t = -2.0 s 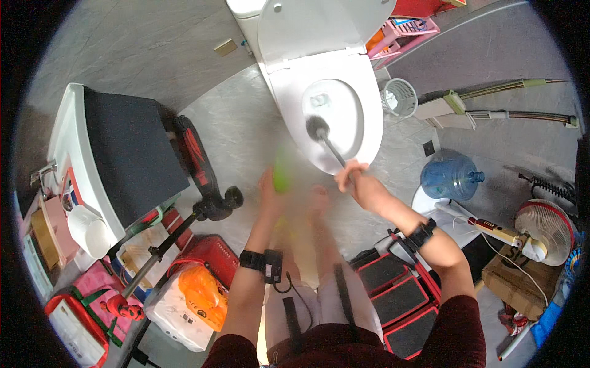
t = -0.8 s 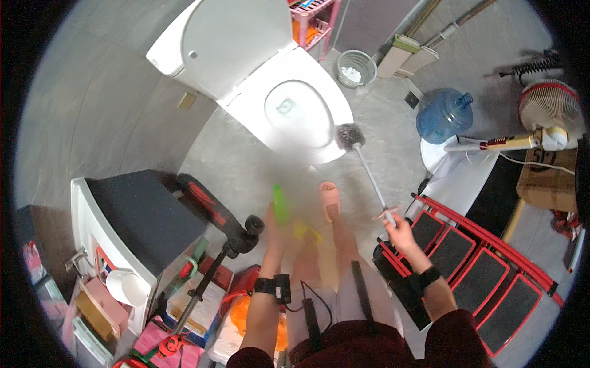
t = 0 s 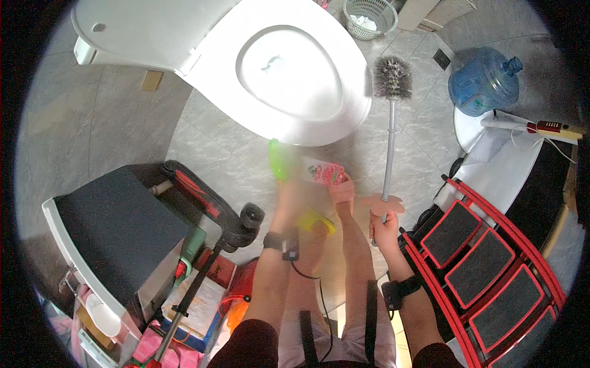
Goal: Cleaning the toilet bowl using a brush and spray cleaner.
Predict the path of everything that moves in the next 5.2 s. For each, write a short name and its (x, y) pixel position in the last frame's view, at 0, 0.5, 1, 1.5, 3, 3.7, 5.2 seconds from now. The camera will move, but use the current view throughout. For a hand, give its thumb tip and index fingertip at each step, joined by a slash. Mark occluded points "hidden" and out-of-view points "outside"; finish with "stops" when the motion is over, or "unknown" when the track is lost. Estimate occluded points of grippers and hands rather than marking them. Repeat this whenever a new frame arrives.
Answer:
toilet brush with grey handle: (390, 143) (410, 147) (387, 58) hidden outside outside outside
spray bottle with green trigger: (304, 168) (296, 178) (97, 181) (39, 153) (73, 198) (122, 186) (114, 183)
white toilet seat: (286, 74) (281, 62) (198, 7) outside outside outside outside
left hand: (303, 160)/(299, 153) (286, 173)/(284, 165) (59, 170)/(65, 153) (31, 133)/(38, 115) (60, 183)/(60, 165) (106, 173)/(96, 156) (105, 168)/(98, 152)
right hand: (372, 209)/(373, 210) (400, 219)/(399, 226) (448, 226)/(444, 213) unknown

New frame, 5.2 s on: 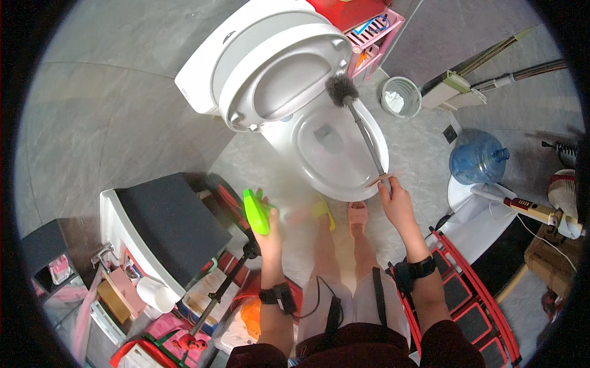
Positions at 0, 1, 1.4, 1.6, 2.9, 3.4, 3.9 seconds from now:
toilet brush with grey handle: (363, 133) (366, 122) (360, 122) (364, 122) (377, 122) (394, 136) (416, 177)
spray bottle with green trigger: (277, 215) (319, 193) (306, 198) (307, 199) (335, 190) (336, 203) (354, 237)
white toilet seat: (288, 81) (275, 73) stops
left hand: (273, 207)/(256, 193) (315, 163)/(309, 154) (296, 169)/(291, 163) (301, 174)/(297, 171) (336, 159)/(330, 156) (336, 175)/(326, 160) (364, 223)/(361, 213)
right hand: (380, 182)/(385, 176) (386, 168)/(389, 162) (383, 169)/(388, 164) (385, 168)/(390, 163) (401, 164)/(404, 156) (418, 183)/(420, 175) (431, 218)/(434, 209)

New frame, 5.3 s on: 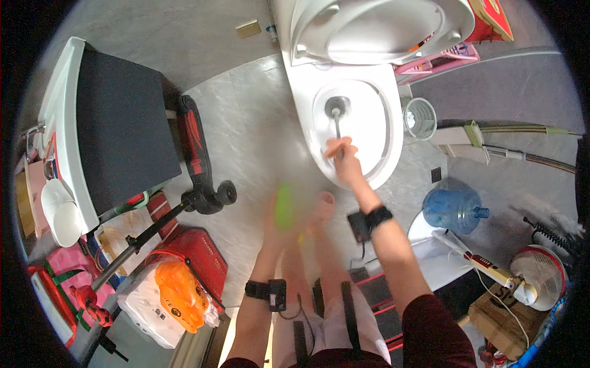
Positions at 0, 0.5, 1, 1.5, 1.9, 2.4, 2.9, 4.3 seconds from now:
toilet brush with grey handle: (337, 132) (366, 122) (373, 124) (355, 189) (396, 177) (387, 201) (374, 194) (412, 239)
spray bottle with green trigger: (290, 212) (298, 200) (298, 210) (291, 222) (293, 227) (303, 236) (312, 242) (325, 311)
left hand: (302, 209)/(291, 188) (305, 191)/(294, 173) (308, 206)/(296, 185) (305, 212)/(290, 189) (300, 219)/(291, 198) (313, 235)/(303, 215) (321, 237)/(322, 225) (334, 310)/(349, 307)
right hand: (335, 152)/(337, 141) (369, 150)/(372, 142) (377, 153)/(379, 142) (374, 227)/(371, 213) (410, 202)/(410, 193) (395, 239)/(397, 225) (356, 228)/(367, 218) (331, 300)/(333, 299)

